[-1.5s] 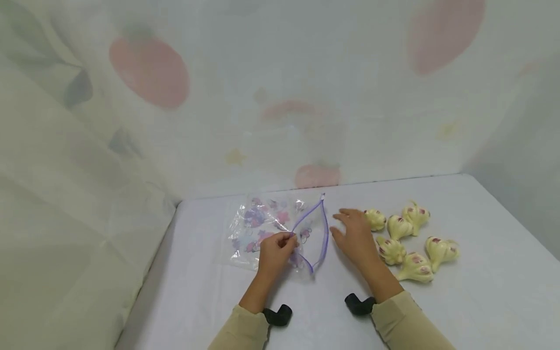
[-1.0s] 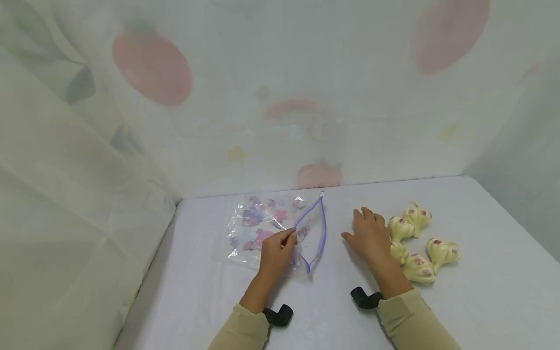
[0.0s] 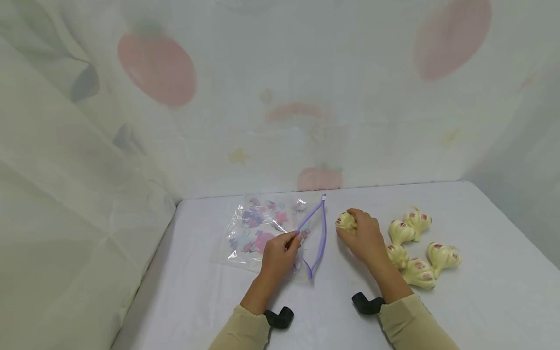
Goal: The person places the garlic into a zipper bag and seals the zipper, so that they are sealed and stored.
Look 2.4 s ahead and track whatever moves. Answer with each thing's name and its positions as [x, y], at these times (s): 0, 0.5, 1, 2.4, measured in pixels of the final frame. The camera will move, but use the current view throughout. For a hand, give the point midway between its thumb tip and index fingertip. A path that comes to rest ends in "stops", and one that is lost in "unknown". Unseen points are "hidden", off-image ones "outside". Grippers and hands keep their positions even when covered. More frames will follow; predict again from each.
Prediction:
garlic bulb: [347, 223] [343, 221] [322, 235] [310, 228]
left hand: [294, 236] [295, 236] [303, 241] [305, 243]
right hand: [338, 221] [334, 219] [316, 236] [333, 223]

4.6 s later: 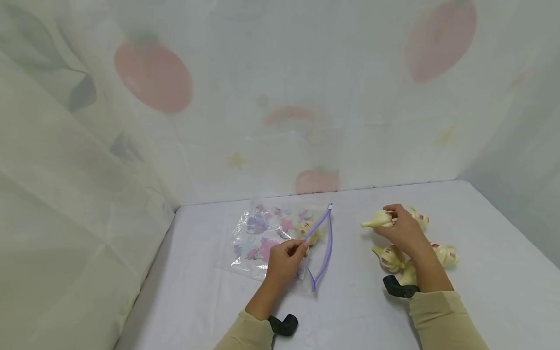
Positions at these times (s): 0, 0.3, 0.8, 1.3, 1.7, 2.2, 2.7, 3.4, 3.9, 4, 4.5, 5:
garlic bulb: [382, 220] [379, 220] [364, 221] [344, 228] [333, 231] [327, 232] [324, 237] [311, 227] stops
garlic bulb: [390, 258] [390, 258] [390, 258] [390, 258] [390, 258] [390, 258] [390, 258] [390, 258] [390, 258] [390, 258] [389, 260] [375, 241]
right hand: [374, 219] [368, 215] [349, 218] [336, 226] [326, 234] [319, 233] [323, 241] [316, 241] [346, 237] [354, 238] [370, 250] [362, 236]

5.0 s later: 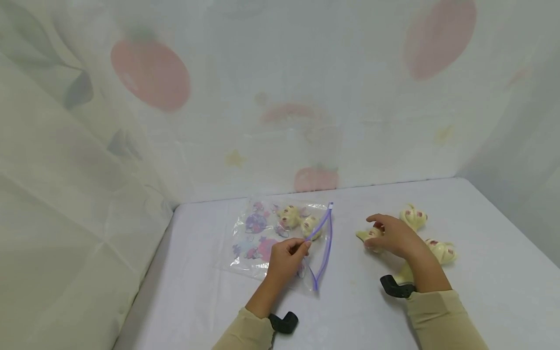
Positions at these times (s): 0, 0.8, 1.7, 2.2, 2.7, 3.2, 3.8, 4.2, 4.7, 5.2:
garlic bulb: [374, 238] [367, 233] [357, 227] [336, 235] [326, 241] [326, 238] [320, 241] [307, 230] stops
right hand: [360, 233] [359, 236] [347, 227] [326, 236] [323, 240] [318, 238] [319, 241] [310, 244] [328, 229] [383, 206]

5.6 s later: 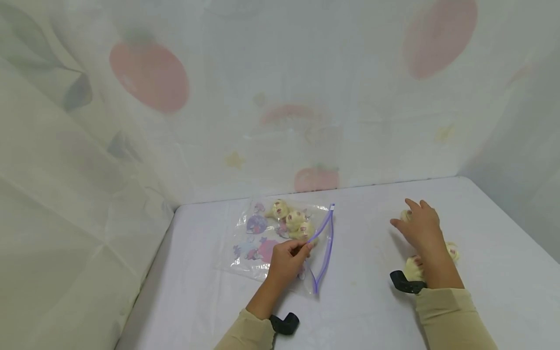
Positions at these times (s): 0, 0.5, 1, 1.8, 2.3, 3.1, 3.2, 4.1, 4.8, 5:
garlic bulb: [408, 216] [397, 218] [383, 226] [377, 227] [374, 224] [368, 225] [367, 225] [356, 226] [334, 237] [331, 239]
right hand: [395, 210] [389, 217] [376, 224] [371, 216] [365, 216] [353, 220] [352, 221] [346, 225] [323, 241] [320, 242]

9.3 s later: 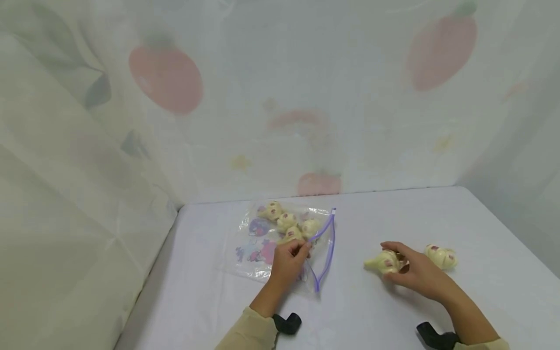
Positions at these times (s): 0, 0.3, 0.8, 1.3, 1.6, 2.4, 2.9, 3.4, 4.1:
garlic bulb: [386, 262] [369, 243] [341, 236] [332, 244] [331, 244] [328, 243] [328, 244] [323, 246] [320, 248]
right hand: [378, 262] [361, 244] [331, 234] [322, 241] [321, 246] [321, 246] [320, 247] [320, 245] [317, 253]

